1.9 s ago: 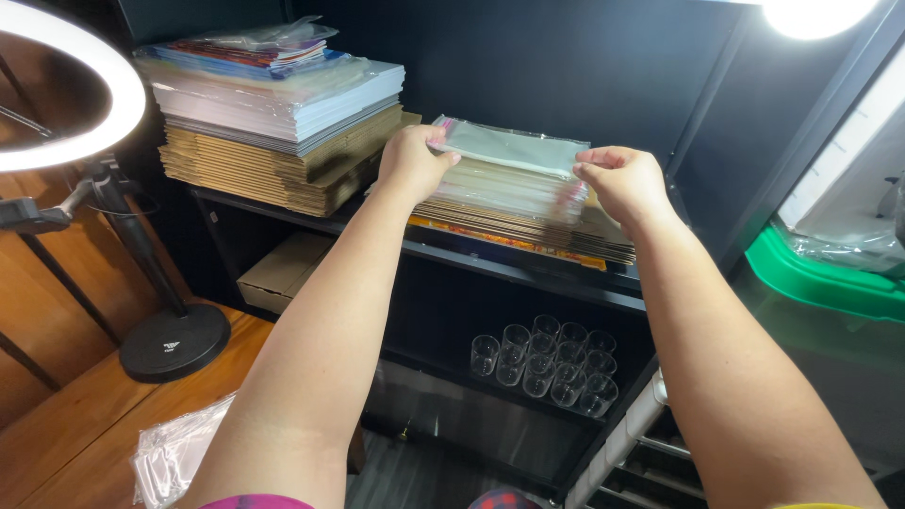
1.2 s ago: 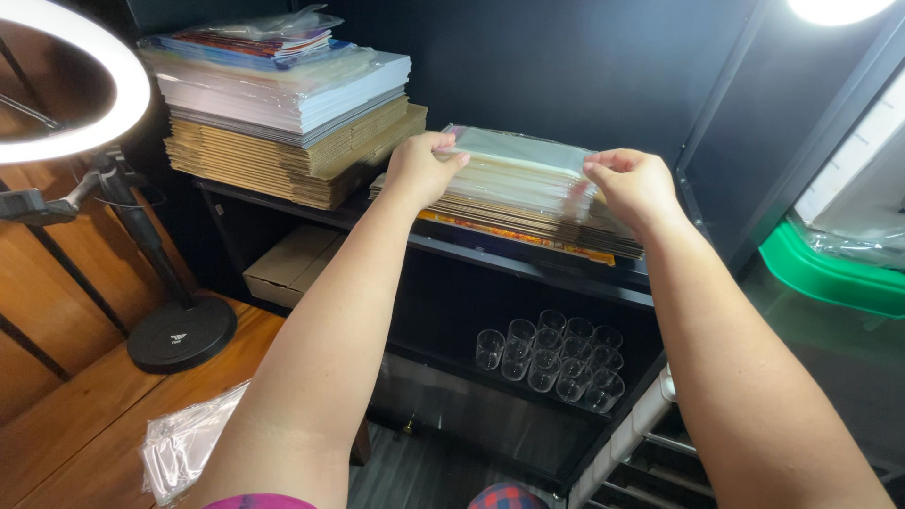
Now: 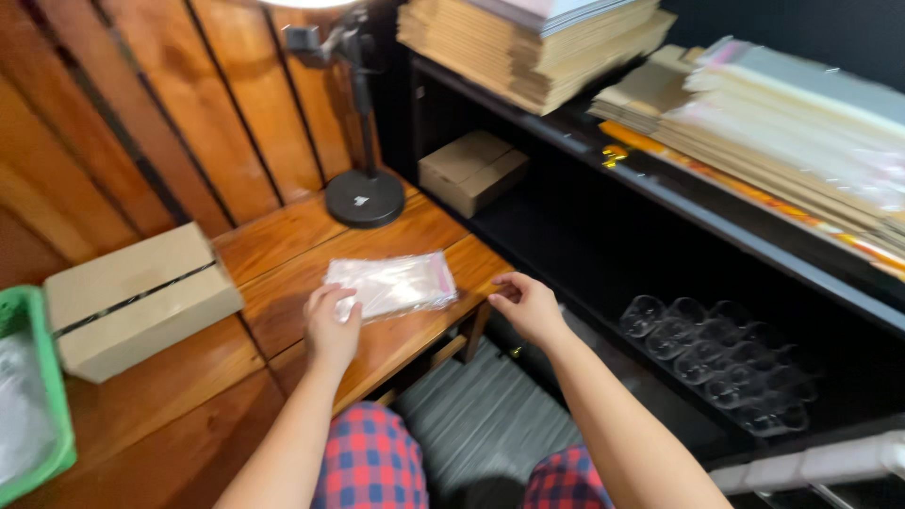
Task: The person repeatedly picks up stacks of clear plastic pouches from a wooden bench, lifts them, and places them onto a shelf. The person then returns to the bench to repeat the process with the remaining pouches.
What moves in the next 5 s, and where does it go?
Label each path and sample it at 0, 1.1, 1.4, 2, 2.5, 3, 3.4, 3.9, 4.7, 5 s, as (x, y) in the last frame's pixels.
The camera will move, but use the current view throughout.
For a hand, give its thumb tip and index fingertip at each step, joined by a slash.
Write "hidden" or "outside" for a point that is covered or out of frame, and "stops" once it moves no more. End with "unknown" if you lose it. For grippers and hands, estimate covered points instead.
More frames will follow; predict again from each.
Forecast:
stack of clear plastic pouches: (392, 284) (369, 275) stops
left hand: (359, 306)/(354, 293) (366, 319)/(334, 288) (365, 318)/(335, 287) (354, 313)/(335, 287) (363, 317)/(345, 291) stops
right hand: (491, 298)/(493, 282) (449, 281)/(455, 278) (457, 279)/(460, 273) (453, 292)/(459, 283) stops

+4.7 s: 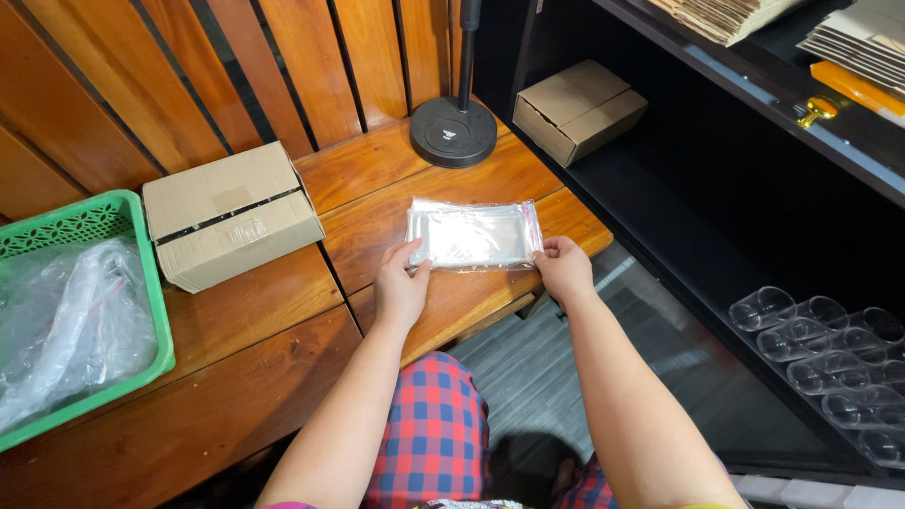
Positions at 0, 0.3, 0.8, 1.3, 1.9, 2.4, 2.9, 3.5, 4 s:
stack of clear plastic pouches: (475, 236) (474, 236) (475, 236) (479, 235) (591, 196) outside outside outside outside
left hand: (429, 266)/(421, 242) (429, 266)/(421, 242) (429, 266)/(421, 242) (434, 266)/(420, 236) (516, 242)/(493, 186) (808, 113)/(814, 24) outside outside outside
right hand: (534, 256)/(540, 247) (535, 255)/(541, 246) (535, 256)/(541, 247) (543, 252)/(548, 234) (698, 225)/(687, 197) outside outside outside outside

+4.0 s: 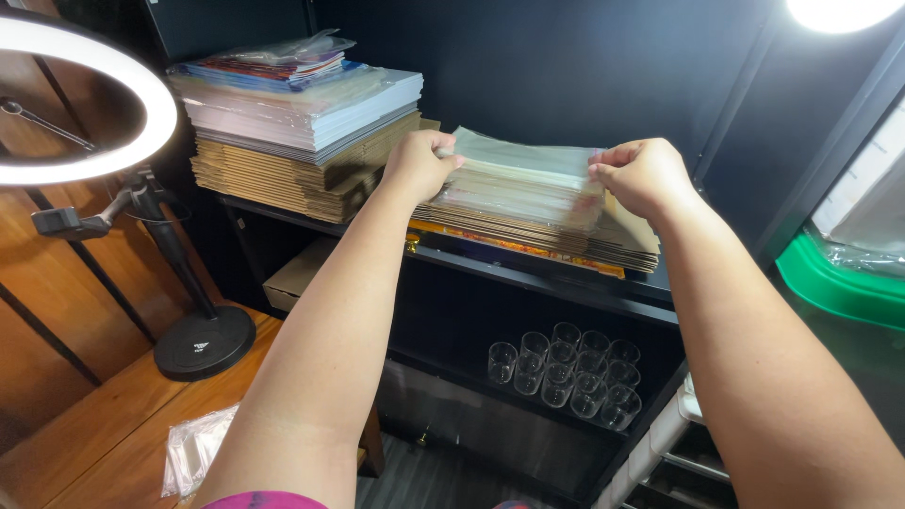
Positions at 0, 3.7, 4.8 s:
stack of clear plastic pouches: (202, 445) (202, 445) (253, 417)
left hand: (458, 160)/(452, 139) (145, 492)/(141, 480) (226, 468)/(206, 460)
right hand: (597, 176)/(596, 164) (426, 336)/(433, 311) (303, 420)/(320, 386)

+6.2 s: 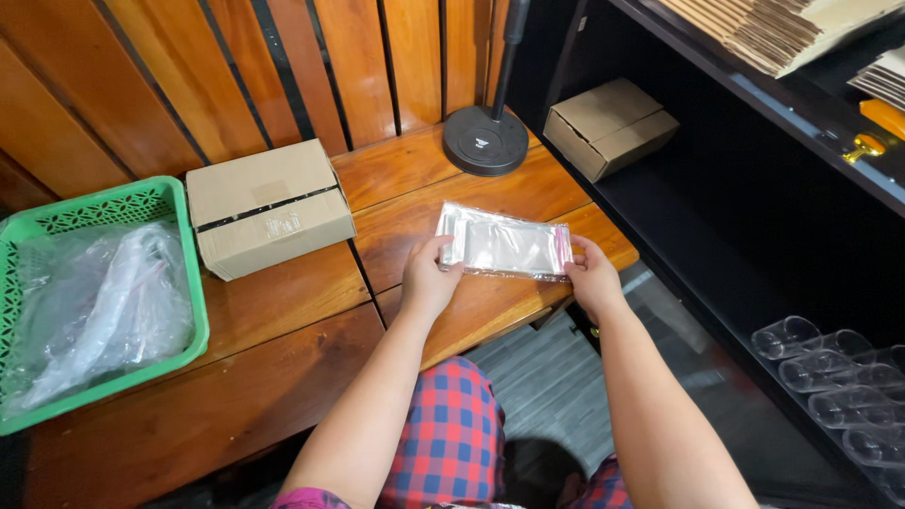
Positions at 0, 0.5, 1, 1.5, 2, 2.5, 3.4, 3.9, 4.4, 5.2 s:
stack of clear plastic pouches: (505, 245) (504, 243) (504, 242) (505, 243) (508, 246) (645, 188) outside outside outside outside
left hand: (462, 271)/(451, 240) (463, 269)/(446, 236) (463, 267)/(446, 234) (462, 269)/(446, 236) (462, 270)/(450, 241) (567, 232)/(545, 177) outside outside outside (715, 230)/(721, 193)
right hand: (565, 265)/(571, 235) (563, 269)/(560, 254) (564, 273)/(560, 257) (563, 274)/(559, 258) (569, 269)/(568, 248) (758, 241)/(766, 202) outside outside outside outside

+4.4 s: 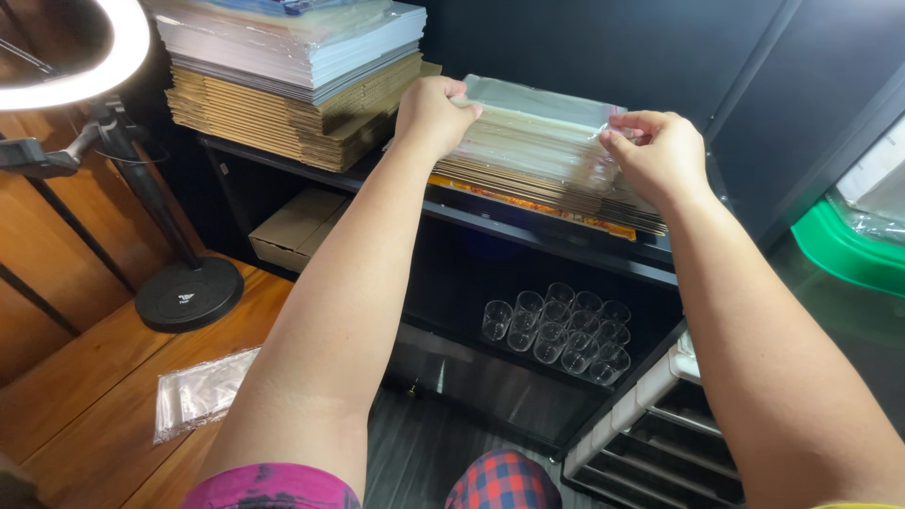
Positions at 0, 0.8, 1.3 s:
left hand: (478, 107)/(463, 86) (343, 294)/(327, 269) (193, 425)/(169, 410)
right hand: (603, 132)/(610, 122) (424, 247)/(425, 237) (342, 336)/(340, 329)

